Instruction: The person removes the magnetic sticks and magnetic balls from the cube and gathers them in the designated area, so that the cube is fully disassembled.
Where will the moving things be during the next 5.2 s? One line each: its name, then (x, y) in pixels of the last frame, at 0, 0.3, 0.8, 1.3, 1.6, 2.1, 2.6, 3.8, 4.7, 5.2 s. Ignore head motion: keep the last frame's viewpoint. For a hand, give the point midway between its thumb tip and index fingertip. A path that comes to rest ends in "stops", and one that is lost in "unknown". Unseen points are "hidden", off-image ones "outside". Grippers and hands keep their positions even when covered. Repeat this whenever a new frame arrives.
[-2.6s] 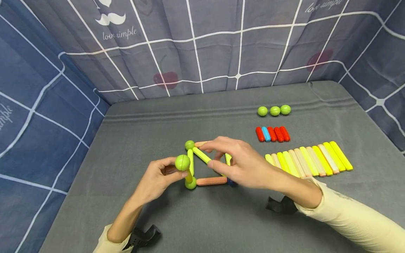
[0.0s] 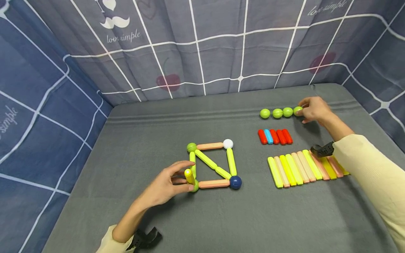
long yellow magnetic stick: (190, 176) (190, 176) (190, 176) (190, 176) (190, 176) (191, 177) (193, 176) (322, 147) (348, 154) (350, 157)
left hand: (193, 177) (195, 178) (195, 183) (196, 185) (196, 184) (196, 181) (196, 184) (195, 179) stops
right hand: (299, 109) (299, 110) (299, 109) (269, 114) (219, 147) (186, 180) (188, 177) (319, 138) (351, 147) (354, 148)

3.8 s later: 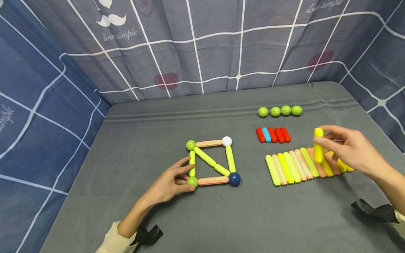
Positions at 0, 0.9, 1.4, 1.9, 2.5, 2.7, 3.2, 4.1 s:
long yellow magnetic stick: (319, 145) (346, 152) stops
dark blue magnetic ball: (234, 179) (234, 179) (234, 179) (234, 179) (234, 179) (234, 178) (237, 179) (265, 162)
short lime magnetic stick: (222, 170) (222, 170) (222, 170) (222, 170) (222, 170) (222, 170) (224, 169) (253, 150)
right hand: (316, 136) (348, 145) (351, 146) (304, 145) (228, 183) (229, 183) (231, 183) (262, 161)

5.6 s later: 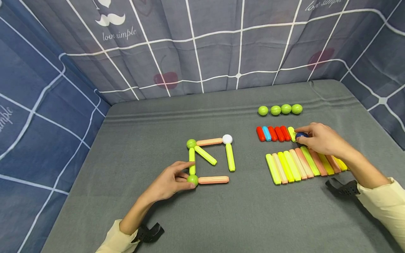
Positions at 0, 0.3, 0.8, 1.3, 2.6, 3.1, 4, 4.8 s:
dark blue magnetic ball: (301, 137) (301, 137) (301, 135) (311, 115) (307, 110) stops
right hand: (297, 135) (296, 134) (298, 134) (310, 114) (307, 104) (244, 141) (224, 152) (225, 153)

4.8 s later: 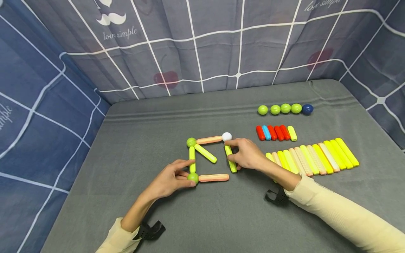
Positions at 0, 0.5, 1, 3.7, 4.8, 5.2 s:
long lime magnetic stick: (231, 159) (239, 160) (261, 163) (353, 151) stops
right hand: (225, 152) (234, 153) (255, 155) (357, 142) (217, 179) (205, 183)

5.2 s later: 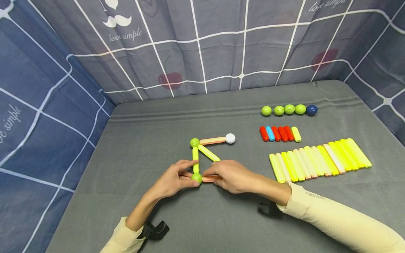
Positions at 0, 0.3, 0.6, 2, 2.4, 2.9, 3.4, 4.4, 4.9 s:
long peach magnetic stick: (215, 179) (215, 178) (216, 177) (253, 165) (279, 155) (319, 145) (362, 138) (364, 150) (364, 150)
right hand: (208, 183) (207, 182) (206, 181) (243, 159) (272, 147) (315, 136) (360, 126) (365, 140) (365, 142)

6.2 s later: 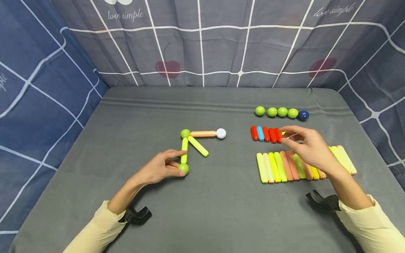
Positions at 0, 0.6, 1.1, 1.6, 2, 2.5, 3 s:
long lime magnetic stick: (198, 146) (198, 146) (198, 147) (197, 149) (198, 149) (212, 147) (254, 148)
right hand: (281, 136) (214, 147) (192, 144) (190, 145) (191, 144) (206, 141) (251, 142)

